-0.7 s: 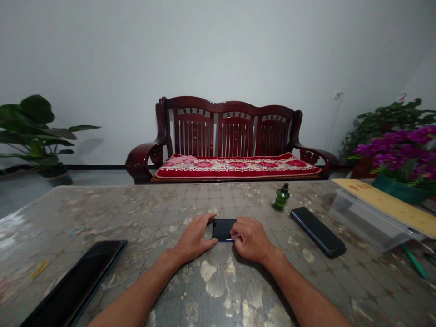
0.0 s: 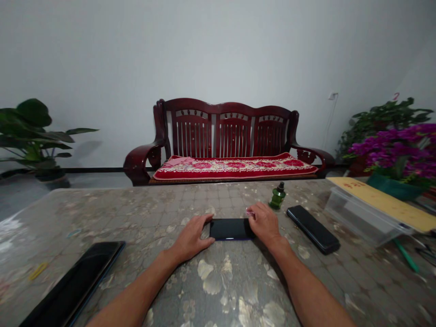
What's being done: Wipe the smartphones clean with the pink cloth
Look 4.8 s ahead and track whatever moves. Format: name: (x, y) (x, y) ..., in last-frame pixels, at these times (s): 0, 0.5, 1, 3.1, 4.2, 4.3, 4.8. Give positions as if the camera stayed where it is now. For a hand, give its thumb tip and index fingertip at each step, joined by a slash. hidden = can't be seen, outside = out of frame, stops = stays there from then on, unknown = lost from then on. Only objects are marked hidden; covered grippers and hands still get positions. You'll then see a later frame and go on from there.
blue-edged smartphone: (231, 229) (231, 229) (227, 229) (276, 214) (311, 221) stops
left hand: (210, 239)/(214, 217) (211, 241)/(214, 220) (211, 244)/(212, 221) (203, 227)/(197, 216) (205, 235)/(204, 222) (206, 235)/(204, 222) (206, 236)/(207, 226)
right hand: (253, 215)/(247, 215) (239, 227)/(233, 218) (233, 243)/(231, 213) (271, 225)/(271, 202) (305, 224)/(311, 213) stops

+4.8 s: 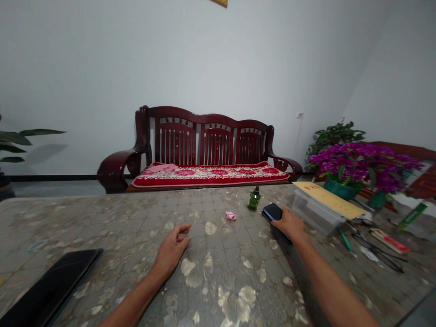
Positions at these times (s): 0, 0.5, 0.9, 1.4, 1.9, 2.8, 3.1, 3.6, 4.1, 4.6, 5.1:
silver-backed smartphone: (52, 287) (52, 287) (52, 287) (52, 287) (52, 287) (52, 287) (50, 298) (53, 295) (92, 274) (181, 253) (215, 239)
small pink cloth: (231, 216) (231, 216) (231, 216) (231, 216) (231, 216) (231, 216) (231, 216) (231, 217) (231, 216) (232, 213) (240, 210)
left hand: (189, 237)/(190, 228) (189, 239)/(191, 231) (190, 239)/(193, 233) (188, 240)/(193, 234) (188, 240)/(194, 235) (167, 237)/(175, 226) (97, 268)/(92, 245) (77, 278)/(71, 254) (113, 239)/(118, 248) (181, 227)/(190, 242) (213, 253)/(219, 225)
right hand: (275, 221)/(281, 213) (274, 221)/(280, 214) (273, 221)/(280, 214) (272, 221)/(280, 212) (274, 224)/(278, 211) (222, 227)/(220, 214) (219, 226)/(217, 217) (231, 219)/(226, 213) (232, 217)/(230, 209) (230, 213)/(228, 214) (237, 207)/(233, 208)

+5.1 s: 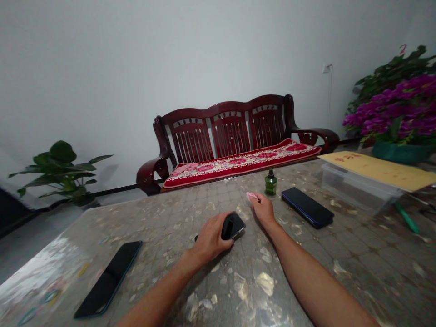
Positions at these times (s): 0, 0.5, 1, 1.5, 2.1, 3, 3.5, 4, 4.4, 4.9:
small pink cloth: (253, 197) (251, 198) (250, 197) (249, 198) (238, 212) (233, 216) (233, 216) (234, 211) (236, 211) (233, 215)
left hand: (229, 241)/(232, 215) (232, 238)/(233, 216) (234, 238)/(233, 217) (219, 253)/(219, 224) (208, 249)/(213, 236) (210, 250)/(214, 239) stops
right hand: (250, 195)/(248, 195) (248, 197)/(246, 197) (248, 197)/(246, 196) (247, 197)/(247, 197) (240, 211)/(239, 214) (236, 216)/(235, 219) (236, 215)/(235, 219) (237, 210)/(236, 214) (239, 210)/(235, 212) (237, 215)/(235, 219)

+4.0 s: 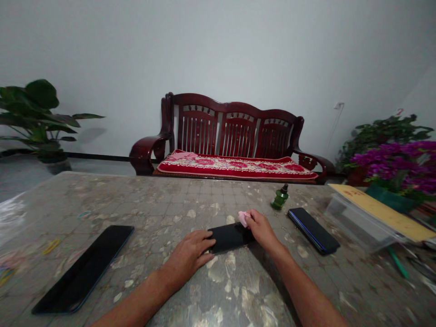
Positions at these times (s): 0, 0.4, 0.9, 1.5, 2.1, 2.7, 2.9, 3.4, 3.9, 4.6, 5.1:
small pink cloth: (244, 217) (246, 218) (242, 221) (231, 225) (221, 227) (215, 225) (215, 230) (239, 224) (244, 231) (251, 230) (245, 235)
left hand: (211, 254)/(216, 244) (210, 255)/(216, 243) (211, 255)/(216, 244) (211, 255)/(217, 246) (212, 246)/(219, 245) (214, 246)/(217, 248) (214, 246)/(217, 249) (214, 246)/(214, 249) (215, 247)/(215, 246) (214, 252)/(221, 232) (214, 251)/(218, 220)
right hand: (246, 217)/(244, 221) (248, 218)/(243, 219) (245, 222)/(241, 225) (235, 225)/(231, 228) (227, 227)/(222, 231) (221, 225)/(214, 229) (219, 229)/(213, 234) (242, 225)/(236, 229) (250, 230)/(244, 233) (255, 232)/(251, 235) (250, 235)/(247, 238)

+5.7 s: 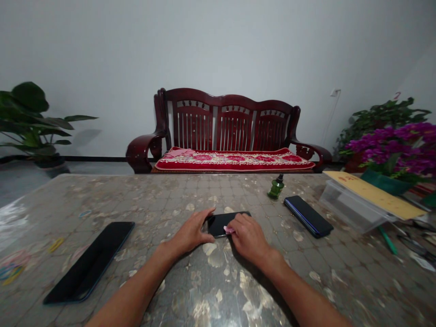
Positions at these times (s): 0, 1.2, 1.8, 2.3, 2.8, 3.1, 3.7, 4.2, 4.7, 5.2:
small pink cloth: (229, 230) (217, 234) (216, 234) (236, 218) (248, 212) (238, 215) (244, 214) (247, 213) (249, 214) (257, 206)
left hand: (214, 241)/(215, 209) (212, 240)/(215, 209) (214, 241)/(217, 211) (212, 242)/(217, 213) (210, 241)/(216, 213) (210, 241)/(216, 214) (211, 241)/(216, 215) (212, 240)/(217, 219) (213, 238)/(222, 224) (213, 225)/(218, 222)
right hand: (234, 229)/(231, 232) (222, 234)/(217, 237) (221, 234)/(216, 237) (241, 219)/(238, 222) (251, 212)/(248, 217) (243, 214)/(240, 219) (247, 213)/(244, 217) (249, 213)/(246, 217) (251, 214)/(248, 218) (258, 205)/(253, 205)

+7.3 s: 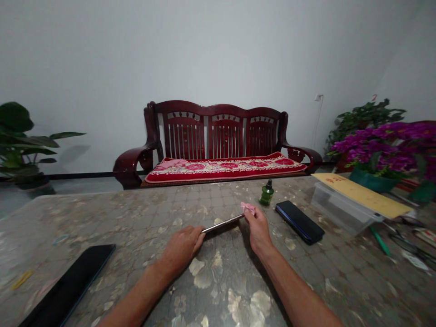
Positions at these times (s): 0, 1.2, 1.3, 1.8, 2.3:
silver-backed smartphone: (221, 226) (211, 228) (210, 230) (211, 235) (209, 232)
small pink cloth: (248, 208) (245, 203) (239, 211) (235, 209) (236, 206)
left hand: (201, 234)/(203, 235) (212, 239)/(211, 220) (211, 240)/(210, 221) (212, 245)/(214, 226) (215, 246)/(216, 226)
right hand: (245, 207)/(244, 206) (243, 204)/(242, 202) (237, 212)/(234, 212) (235, 210)/(228, 208) (236, 204)/(229, 203)

